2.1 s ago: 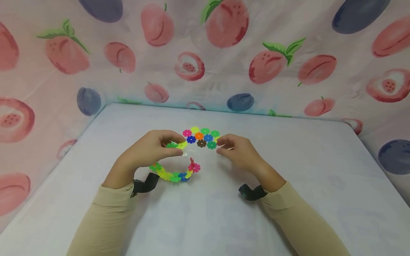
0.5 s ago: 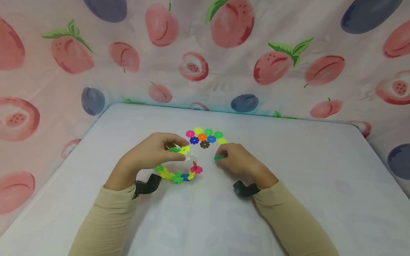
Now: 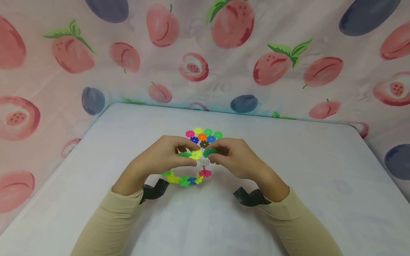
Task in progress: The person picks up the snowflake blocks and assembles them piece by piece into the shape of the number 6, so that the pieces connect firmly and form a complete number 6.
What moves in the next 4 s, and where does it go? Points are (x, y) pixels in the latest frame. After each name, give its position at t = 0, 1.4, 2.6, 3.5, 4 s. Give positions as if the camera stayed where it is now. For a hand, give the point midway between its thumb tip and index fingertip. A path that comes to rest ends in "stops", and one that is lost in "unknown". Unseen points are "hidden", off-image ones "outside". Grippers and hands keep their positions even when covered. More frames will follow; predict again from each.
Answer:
multicolored snowflake block chain: (184, 176) (192, 174) (189, 179) stops

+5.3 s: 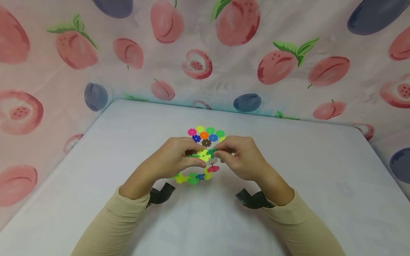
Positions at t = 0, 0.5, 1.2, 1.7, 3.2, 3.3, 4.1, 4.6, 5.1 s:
multicolored snowflake block chain: (192, 175) (186, 176) (185, 169) (186, 170) (198, 182) (198, 182) (189, 181) (192, 173) (194, 173)
dark green snowflake block: (211, 151) (201, 145) (193, 139) (191, 138) (203, 145) (203, 145) (203, 148) stops
yellow snowflake block: (222, 139) (223, 141) (224, 142) (224, 150) (214, 145) stops
left hand: (207, 162) (201, 153) (194, 141) (194, 141) (206, 148) stops
right hand: (215, 154) (215, 143) (224, 144) (225, 149) (218, 146) (218, 146) (219, 147) (219, 148) (218, 142)

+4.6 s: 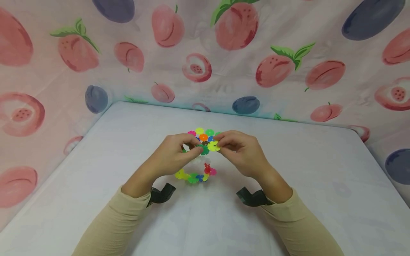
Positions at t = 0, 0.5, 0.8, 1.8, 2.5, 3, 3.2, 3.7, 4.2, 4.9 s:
multicolored snowflake block chain: (192, 174) (194, 173) (194, 173) (199, 171) (179, 163) (174, 168) (174, 168) (176, 170) (180, 173) (182, 174)
dark green snowflake block: (204, 149) (206, 148) (205, 147) (207, 145) (180, 137) (177, 139) (177, 140) (177, 139) (185, 146) (189, 149)
yellow snowflake block: (213, 146) (215, 144) (214, 142) (213, 139) (183, 130) (181, 133) (182, 134) (185, 135) (195, 142) (199, 146)
brown snowflake block: (205, 144) (205, 144) (205, 144) (205, 144) (205, 144) (206, 152) (207, 154) (208, 160) (208, 140) (208, 142)
left hand: (203, 151) (205, 151) (205, 150) (206, 146) (182, 128) (182, 132) (183, 133) (189, 136) (198, 145) (203, 149)
right hand: (219, 149) (218, 143) (216, 144) (216, 138) (211, 140) (208, 152) (209, 154) (211, 158) (212, 141) (212, 142)

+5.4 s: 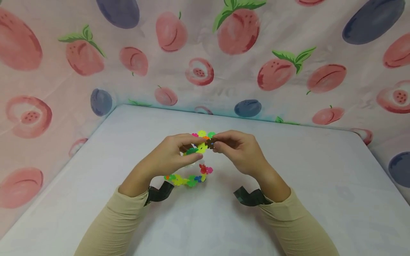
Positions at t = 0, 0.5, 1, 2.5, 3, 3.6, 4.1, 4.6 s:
multicolored snowflake block chain: (186, 176) (187, 176) (183, 176) (192, 169) (193, 170) (193, 170) (196, 170) (197, 171)
yellow snowflake block: (202, 148) (203, 150) (197, 144) (189, 137) (190, 138) (193, 144) (197, 150) (198, 150)
brown snowflake block: (211, 143) (211, 145) (205, 139) (190, 130) (192, 130) (199, 139) (201, 140) (203, 141)
light blue snowflake block: hidden hidden hidden (218, 149) (217, 134) (210, 138) stops
left hand: (206, 150) (206, 152) (200, 146) (193, 132) (195, 133) (199, 140) (203, 144) (203, 143)

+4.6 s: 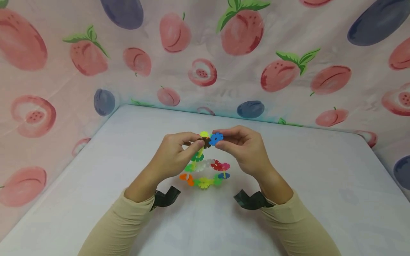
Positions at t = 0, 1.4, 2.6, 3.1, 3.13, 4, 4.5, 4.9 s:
multicolored snowflake block chain: (200, 172) (197, 177) (190, 175) (189, 175) (189, 175) (193, 177) stops
dark green snowflake block: (198, 156) (195, 157) (183, 155) (183, 156) (183, 156) (189, 163) stops
brown snowflake block: (206, 142) hidden hidden hidden hidden (191, 146) (191, 147) (188, 145)
light blue snowflake block: (216, 139) (211, 138) (193, 135) (194, 136) (194, 136) (203, 146) (205, 147) (205, 150)
light green snowflake block: hidden hidden (223, 138) (223, 145) (224, 146) (219, 142) (215, 143) (214, 146)
left hand: (206, 144) (209, 142) (195, 137) (196, 139) (196, 139) (205, 148) (208, 150) (207, 152)
right hand: (218, 140) (217, 140) (225, 139) (225, 144) (225, 145) (224, 145) (220, 144) (218, 145)

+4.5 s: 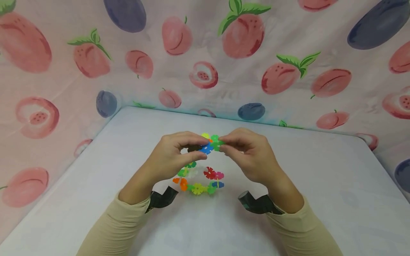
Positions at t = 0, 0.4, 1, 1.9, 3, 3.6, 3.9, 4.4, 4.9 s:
multicolored snowflake block chain: (193, 178) (194, 178) (188, 175) (186, 179) (191, 182) (195, 184) stops
dark green snowflake block: (191, 165) (189, 167) (186, 164) (181, 160) (184, 166) (189, 171) (189, 171) (189, 172) (191, 175)
brown snowflake block: (193, 149) (189, 146) (184, 143) (180, 140) (182, 142) (189, 146) (189, 147) (191, 148) (194, 151)
light blue snowflake block: (206, 149) (207, 152) (196, 142) (192, 139) (194, 141) (200, 145) (200, 145) (202, 148) (206, 152)
light green snowflake block: (217, 144) (215, 148) (208, 138) (199, 135) (202, 136) (209, 141) (209, 141) (212, 143) (216, 146)
orange snowflake block: (210, 142) (210, 142) (211, 145) (213, 148) (225, 137) (224, 141) (223, 141) (225, 140) (227, 143)
left hand: (209, 151) (208, 153) (200, 139) (195, 133) (200, 137) (207, 142) (208, 143) (209, 145) (212, 149)
right hand: (221, 146) (219, 146) (221, 134) (212, 148) (226, 139) (228, 144) stops

